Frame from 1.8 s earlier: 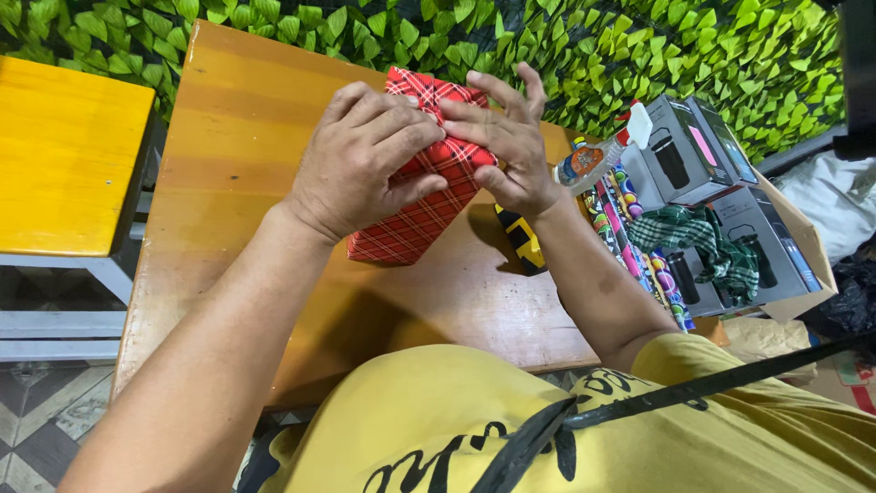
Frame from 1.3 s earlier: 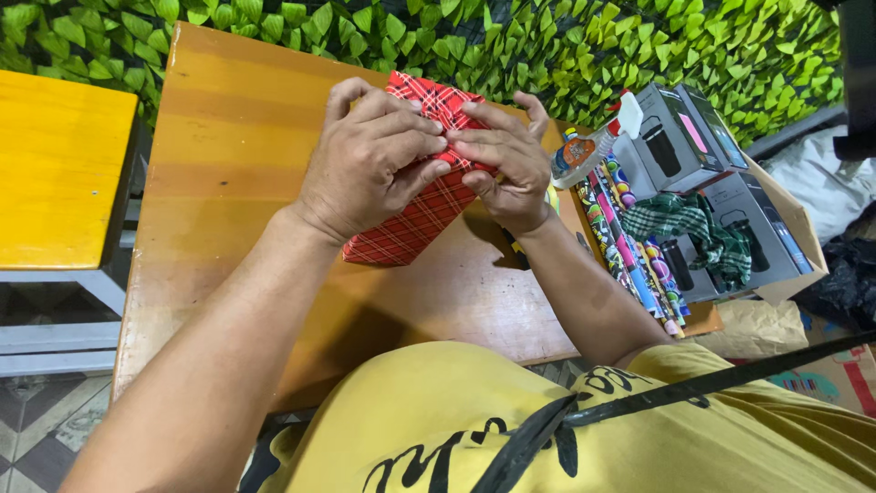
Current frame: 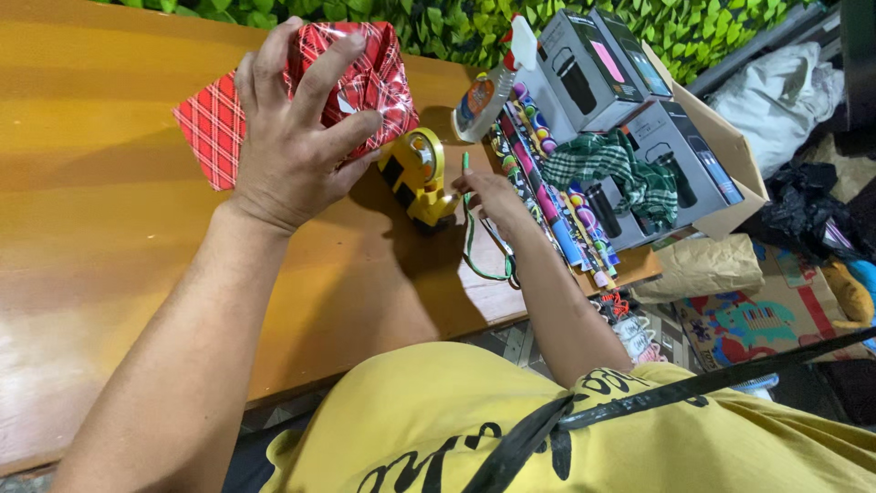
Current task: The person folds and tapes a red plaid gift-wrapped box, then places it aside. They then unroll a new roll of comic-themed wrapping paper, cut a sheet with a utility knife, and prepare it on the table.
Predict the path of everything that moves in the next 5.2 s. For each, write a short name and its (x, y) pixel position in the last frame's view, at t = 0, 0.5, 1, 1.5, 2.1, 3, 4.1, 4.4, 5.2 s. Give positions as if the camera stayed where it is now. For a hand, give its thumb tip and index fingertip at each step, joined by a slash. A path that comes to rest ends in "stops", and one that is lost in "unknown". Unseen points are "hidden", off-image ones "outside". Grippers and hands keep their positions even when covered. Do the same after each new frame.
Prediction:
red plaid gift-wrapped box: (318, 99) (335, 124) (348, 110) (352, 107) (363, 120) (351, 128) (357, 139) (384, 131) (424, 180)
left hand: (372, 157)/(366, 133) (395, 174)/(396, 165) (396, 163)/(395, 147) (402, 164)/(396, 144) (405, 186)/(425, 160) (423, 212)/(446, 188) (429, 212)/(445, 174) (414, 162)/(384, 81) (430, 79)/(412, 73)
right hand: (469, 175)/(457, 191) (457, 188)/(454, 201) (481, 208)/(474, 208) (468, 220)/(467, 224) (498, 162)/(504, 161) (459, 167)/(461, 161) (452, 168)/(451, 121) (437, 151)/(452, 137) (494, 159)/(512, 91)

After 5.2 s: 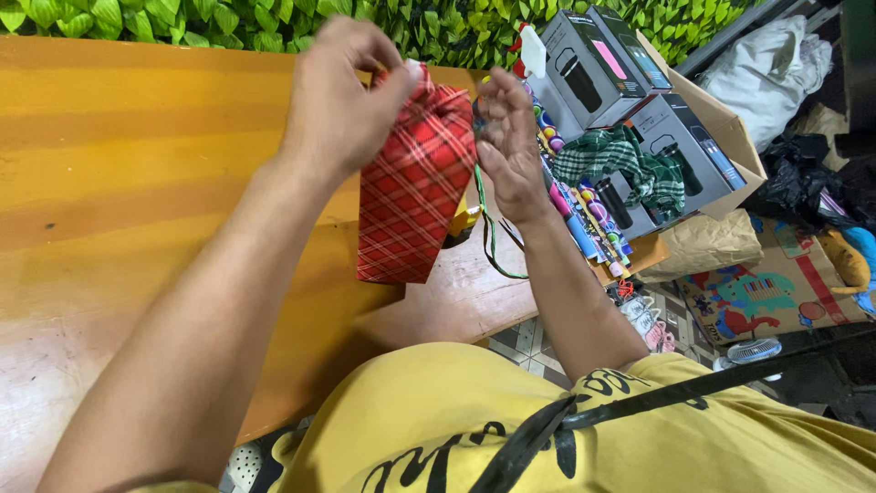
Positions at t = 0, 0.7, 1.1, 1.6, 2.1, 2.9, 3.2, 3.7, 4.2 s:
red plaid gift-wrapped box: (413, 178) (421, 199) (437, 182) (462, 151) (435, 137) (406, 120) (408, 117) (408, 120) (379, 134)
left hand: (412, 75)/(394, 70) (441, 225)/(429, 155) (456, 235)/(440, 114) (466, 201)/(464, 96) (459, 196)/(400, 66) (410, 183)/(409, 76) (413, 182)/(411, 74) (414, 187)/(412, 77) (406, 190)/(434, 101)
right hand: (482, 153)/(498, 82) (485, 203)/(445, 156) (495, 181)/(460, 126) (549, 168)/(566, 118) (524, 181)/(515, 183) (476, 172)/(472, 173) (482, 194)/(474, 194) (479, 198)/(479, 203) (496, 155)/(491, 164)

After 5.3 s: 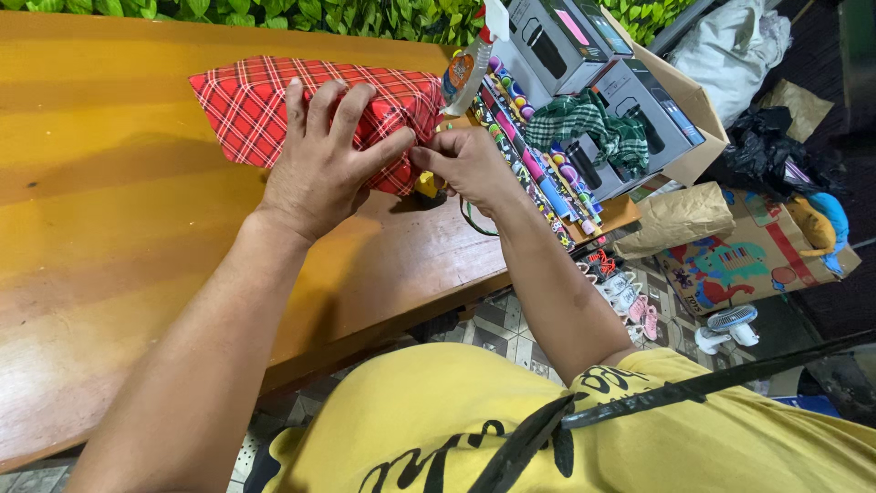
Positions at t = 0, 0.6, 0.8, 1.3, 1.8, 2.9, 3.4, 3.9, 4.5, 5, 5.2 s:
red plaid gift-wrapped box: (326, 116) (324, 120) (334, 133) (363, 125) (357, 120) (381, 109) (392, 115) (391, 107) (388, 109) (389, 107) (395, 106)
left hand: (374, 172)/(409, 132) (362, 193)/(403, 134) (365, 195)/(401, 131) (379, 190)/(388, 109) (381, 185)/(381, 108) (394, 192)/(373, 86) (407, 192)/(402, 95) (409, 179)/(388, 82) (412, 180)/(394, 85) (413, 173)/(397, 80) (421, 171)/(404, 80)
right hand: (411, 151)/(426, 173) (414, 154)/(435, 125) (412, 157)/(421, 117) (416, 132)/(428, 92) (405, 133)/(421, 86) (439, 107)/(432, 65) (476, 102)/(440, 73) (496, 136)/(479, 134) (451, 166)/(451, 176) (474, 191)/(468, 193) (469, 196)/(464, 197)

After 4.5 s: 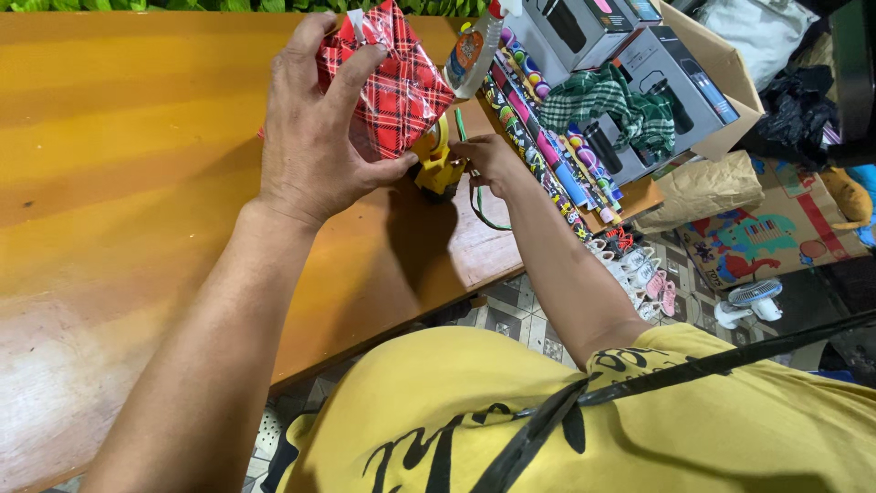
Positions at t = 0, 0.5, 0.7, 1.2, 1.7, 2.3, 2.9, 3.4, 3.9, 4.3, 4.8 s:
red plaid gift-wrapped box: (372, 85) (373, 83) (379, 81) (391, 92) (349, 119) (337, 128) (340, 132) (337, 135) (334, 139) (334, 139) (313, 142)
left hand: (404, 160)/(376, 59) (404, 153)/(379, 52) (413, 150)/(386, 52) (414, 168)/(402, 73) (401, 192)/(403, 115) (402, 186)/(409, 122) (405, 204)/(417, 137) (399, 206)/(409, 139) (397, 207)/(404, 144) (393, 205)/(393, 131) (358, 211)/(337, 97)
right hand: (450, 144)/(450, 154) (474, 169)/(468, 172) (469, 175)/(465, 176) (462, 187)/(462, 189) (452, 139)/(453, 139) (430, 130)/(431, 132) (433, 138)/(436, 141) (426, 143)/(454, 139) (410, 142)/(412, 101) (410, 144)/(409, 105) (374, 88)/(364, 80)

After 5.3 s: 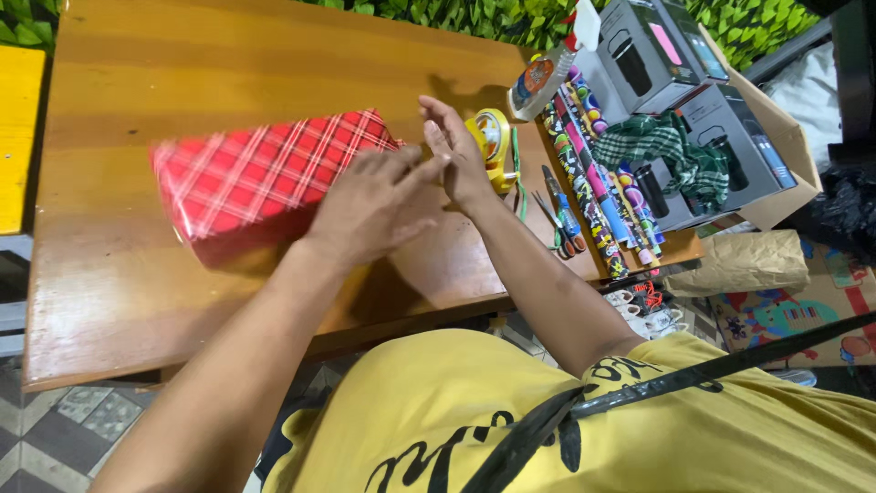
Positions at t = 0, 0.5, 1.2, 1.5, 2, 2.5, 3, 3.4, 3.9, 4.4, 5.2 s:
red plaid gift-wrapped box: (274, 185) (313, 195) (294, 186) (284, 180) (324, 165) (358, 156) (356, 171) (345, 166) (338, 165) (362, 147) (356, 149)
left hand: (433, 222)/(439, 145) (345, 174)/(311, 124) (258, 160)/(217, 115) (189, 141)/(91, 138) (203, 126)/(183, 133) (244, 92)/(265, 92) (273, 126)/(249, 106) (284, 126)/(224, 66) (341, 136)/(312, 88) (321, 108)/(303, 98) (350, 191)/(321, 102)
right hand: (425, 120)/(420, 93) (351, 190)/(345, 137) (334, 165)/(324, 119) (345, 121)/(339, 68) (436, 91)/(393, 93) (464, 107)/(437, 106) (440, 131)/(431, 108) (412, 127)/(421, 92) (354, 150)/(353, 101) (376, 141)/(383, 101) (375, 150)/(378, 100)

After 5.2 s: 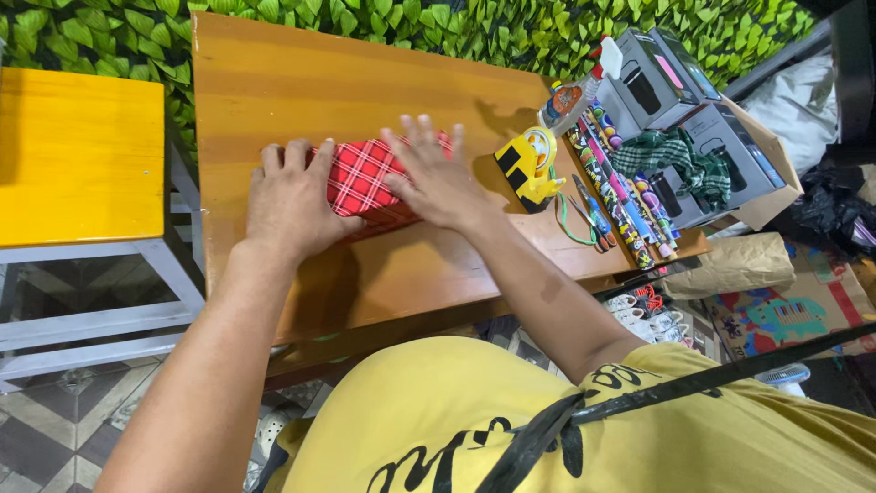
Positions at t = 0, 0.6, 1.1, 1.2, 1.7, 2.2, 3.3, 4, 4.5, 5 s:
red plaid gift-wrapped box: (361, 185) (277, 171) (234, 176) (241, 175) (228, 179) (302, 180) (401, 178) (419, 187) (394, 187) (345, 193)
left hand: (356, 228)/(327, 141) (264, 214)/(212, 119) (220, 215)/(147, 127) (231, 189)/(163, 116) (157, 156)/(92, 104) (238, 168)/(173, 155) (364, 165)/(349, 135) (397, 168)/(380, 118) (392, 177)/(379, 132) (306, 175)/(264, 117)
right hand: (380, 185)/(381, 135) (302, 186)/(311, 125) (312, 169)/(323, 118) (306, 170)/(318, 121) (308, 170)/(320, 121) (397, 145)/(377, 130) (445, 187)/(450, 149) (414, 174)/(414, 135) (395, 184)/(393, 138) (357, 230)/(344, 149)

